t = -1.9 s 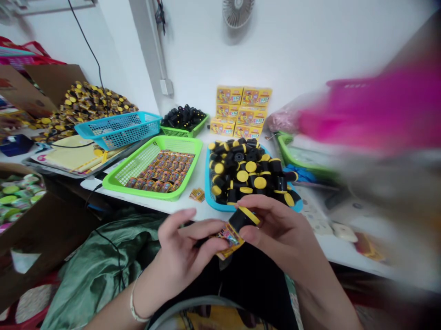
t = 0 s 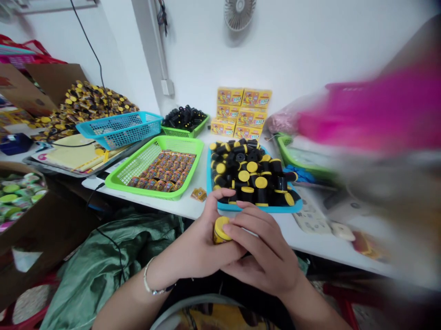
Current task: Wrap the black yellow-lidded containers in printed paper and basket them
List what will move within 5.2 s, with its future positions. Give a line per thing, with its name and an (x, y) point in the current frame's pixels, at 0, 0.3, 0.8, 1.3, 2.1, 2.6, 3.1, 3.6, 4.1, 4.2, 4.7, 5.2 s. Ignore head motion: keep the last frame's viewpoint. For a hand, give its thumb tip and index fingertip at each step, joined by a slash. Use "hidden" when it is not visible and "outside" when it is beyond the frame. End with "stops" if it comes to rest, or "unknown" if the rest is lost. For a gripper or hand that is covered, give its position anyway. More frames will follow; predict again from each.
black container with yellow lid: (222, 230) (218, 243) (214, 250) (209, 252) (215, 249) (213, 249) (212, 245) (212, 244) (212, 244) (213, 240) hidden hidden
left hand: (246, 251)/(238, 198) (249, 281)/(250, 204) (245, 288)/(248, 203) (241, 293)/(242, 200) (244, 287)/(238, 197) (245, 290)/(237, 194) (245, 285)/(237, 194) (245, 277)/(235, 192) (245, 279)/(239, 195) (246, 277)/(239, 197) (165, 166)/(157, 162) (155, 164)/(153, 161)
right hand: (228, 244)/(221, 232) (222, 271)/(221, 246) (221, 264)/(210, 253) (221, 263)/(205, 260) (226, 269)/(212, 254) (225, 278)/(211, 256) (224, 266)/(211, 245) (222, 263)/(211, 245) (225, 266)/(211, 246) (225, 258)/(212, 242) (250, 232)/(245, 219) (247, 195)/(249, 185)

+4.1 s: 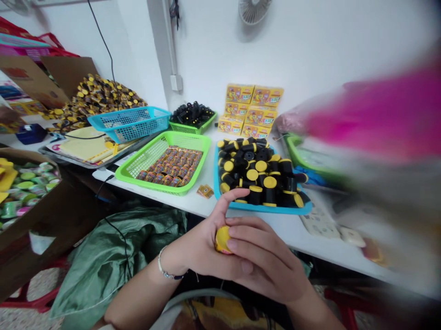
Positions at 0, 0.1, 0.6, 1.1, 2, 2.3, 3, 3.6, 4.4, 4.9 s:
black container with yellow lid: hidden hidden hidden hidden (278, 224) (268, 230) (271, 208) (247, 212) (243, 223) (244, 221)
printed yellow paper sleeve: hidden hidden hidden hidden (206, 204) (209, 204) (228, 213) (230, 225) (220, 229) (222, 225)
left hand: (256, 276)/(250, 193) (257, 274)/(249, 195) (174, 161)/(165, 157) (163, 159)/(161, 156) (198, 214)/(210, 211) (212, 208)/(208, 207) (221, 223)/(229, 213) (228, 240)/(219, 197) (222, 243)/(228, 213) (228, 237)/(209, 193)
right hand: (236, 262)/(226, 241) (236, 255)/(225, 238) (259, 230)/(255, 218) (256, 194)/(258, 184) (274, 229)/(281, 216) (265, 235)/(269, 223) (266, 209)/(276, 191) (247, 213)/(253, 208) (239, 229)/(256, 238) (236, 226)/(261, 239)

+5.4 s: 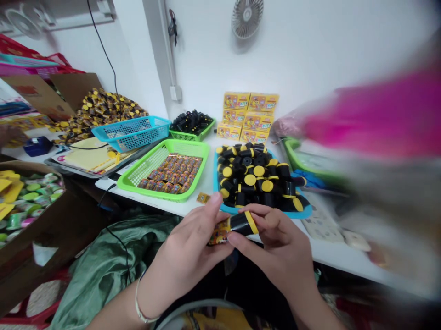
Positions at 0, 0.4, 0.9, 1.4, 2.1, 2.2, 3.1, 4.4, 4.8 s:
black container with yellow lid: (242, 225) (230, 226) (236, 232) (236, 236) (230, 239) (229, 233) (231, 241) hidden hidden
printed yellow paper sleeve: (220, 232) (221, 229) (229, 233) (228, 237) (224, 242) (223, 235) (226, 248) hidden hidden
left hand: (230, 241)/(213, 195) (235, 238)/(205, 180) (241, 245)/(222, 188) (246, 268)/(245, 209) (235, 251)/(241, 226) (240, 245)/(237, 217) (261, 270)/(235, 193) (201, 167)/(201, 162) (205, 226)/(217, 217)
right hand: (231, 235)/(253, 238) (241, 233)/(244, 215) (241, 243)/(246, 221) (243, 250)/(243, 227) (236, 238)/(247, 241) (248, 228)/(245, 223) (232, 262)/(231, 241) (277, 202)/(273, 196) (246, 180)/(249, 177)

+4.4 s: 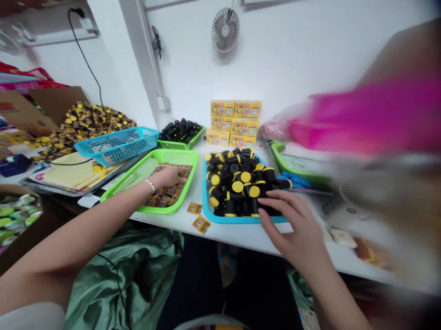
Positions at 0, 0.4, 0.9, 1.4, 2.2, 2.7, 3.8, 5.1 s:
black container with yellow lid: hidden hidden (263, 209) (256, 228) (232, 239) (218, 252) (217, 249) (211, 277)
printed yellow paper sleeve: (201, 224) (206, 225) (202, 226) (203, 238) (201, 251) (201, 257) (207, 256) (196, 287)
left hand: (190, 177)/(190, 171) (196, 238)/(208, 227) (192, 234)/(202, 237) (206, 243)/(204, 217) (201, 249)/(194, 219) (223, 265)/(198, 221) (243, 280)/(237, 220) (245, 325)/(242, 216)
right hand: (263, 209)/(258, 203) (234, 188)/(237, 185) (266, 217)/(270, 203) (261, 236)/(267, 211) (239, 241)/(231, 221) (232, 259)/(224, 239) (222, 266)/(215, 243) (224, 302)/(212, 283)

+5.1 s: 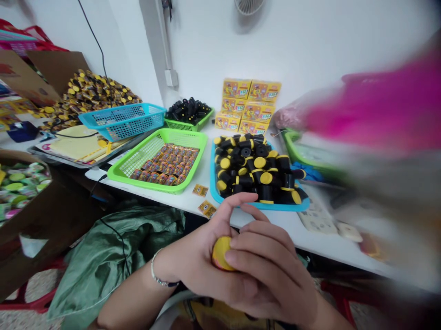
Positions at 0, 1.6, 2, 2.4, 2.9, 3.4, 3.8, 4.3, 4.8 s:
black container with yellow lid: (223, 253) (220, 265) (222, 253) (193, 164) hidden hidden hidden hidden hidden
printed yellow paper sleeve: (216, 261) (213, 274) (216, 261) (189, 165) hidden hidden hidden hidden hidden
black container with yellow lid: hidden hidden hidden hidden hidden hidden (237, 187) (267, 206) (255, 224)
printed yellow paper sleeve: (207, 209) (207, 209) (207, 209) (207, 209) (207, 209) (210, 208) (209, 210) (225, 220) (234, 237)
left hand: (257, 299)/(258, 198) (248, 316)/(254, 209) (251, 311)/(262, 207) (205, 171)/(199, 169) (190, 158)/(189, 153) (201, 220)/(214, 212) (209, 212)/(211, 212) (217, 216)/(224, 215) (228, 232)/(238, 220)

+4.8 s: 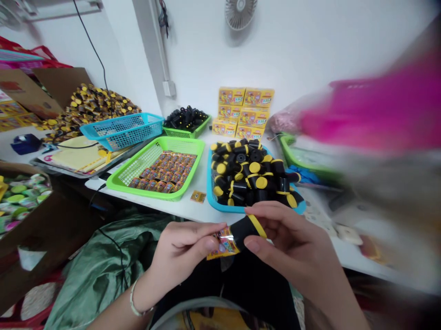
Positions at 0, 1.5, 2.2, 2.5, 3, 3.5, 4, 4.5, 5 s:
black container with yellow lid: (247, 230) (223, 241) (219, 241) (217, 215) hidden hidden hidden hidden hidden
printed yellow paper sleeve: (223, 243) (218, 249) (212, 248) (214, 222) hidden hidden hidden hidden hidden
black container with yellow lid: hidden hidden hidden hidden hidden hidden (253, 194) (266, 214) (263, 214)
printed yellow paper sleeve: (198, 196) (198, 196) (198, 196) (198, 196) (198, 196) (198, 196) (198, 211) (200, 220) (228, 235)
left hand: (221, 238)/(230, 226) (254, 260)/(244, 197) (244, 268)/(244, 200) (227, 221)/(225, 208) (180, 165)/(178, 162) (203, 205)/(202, 208) (186, 226)/(204, 217) (200, 216)/(204, 215) (221, 229)/(234, 212)
right hand: (245, 238)/(249, 215) (228, 259)/(222, 244) (230, 256)/(215, 248) (238, 236)/(233, 226) (266, 214)/(261, 206) (235, 188)/(227, 181) (250, 200)/(247, 192) (263, 221)/(275, 201) (270, 212)/(269, 196)

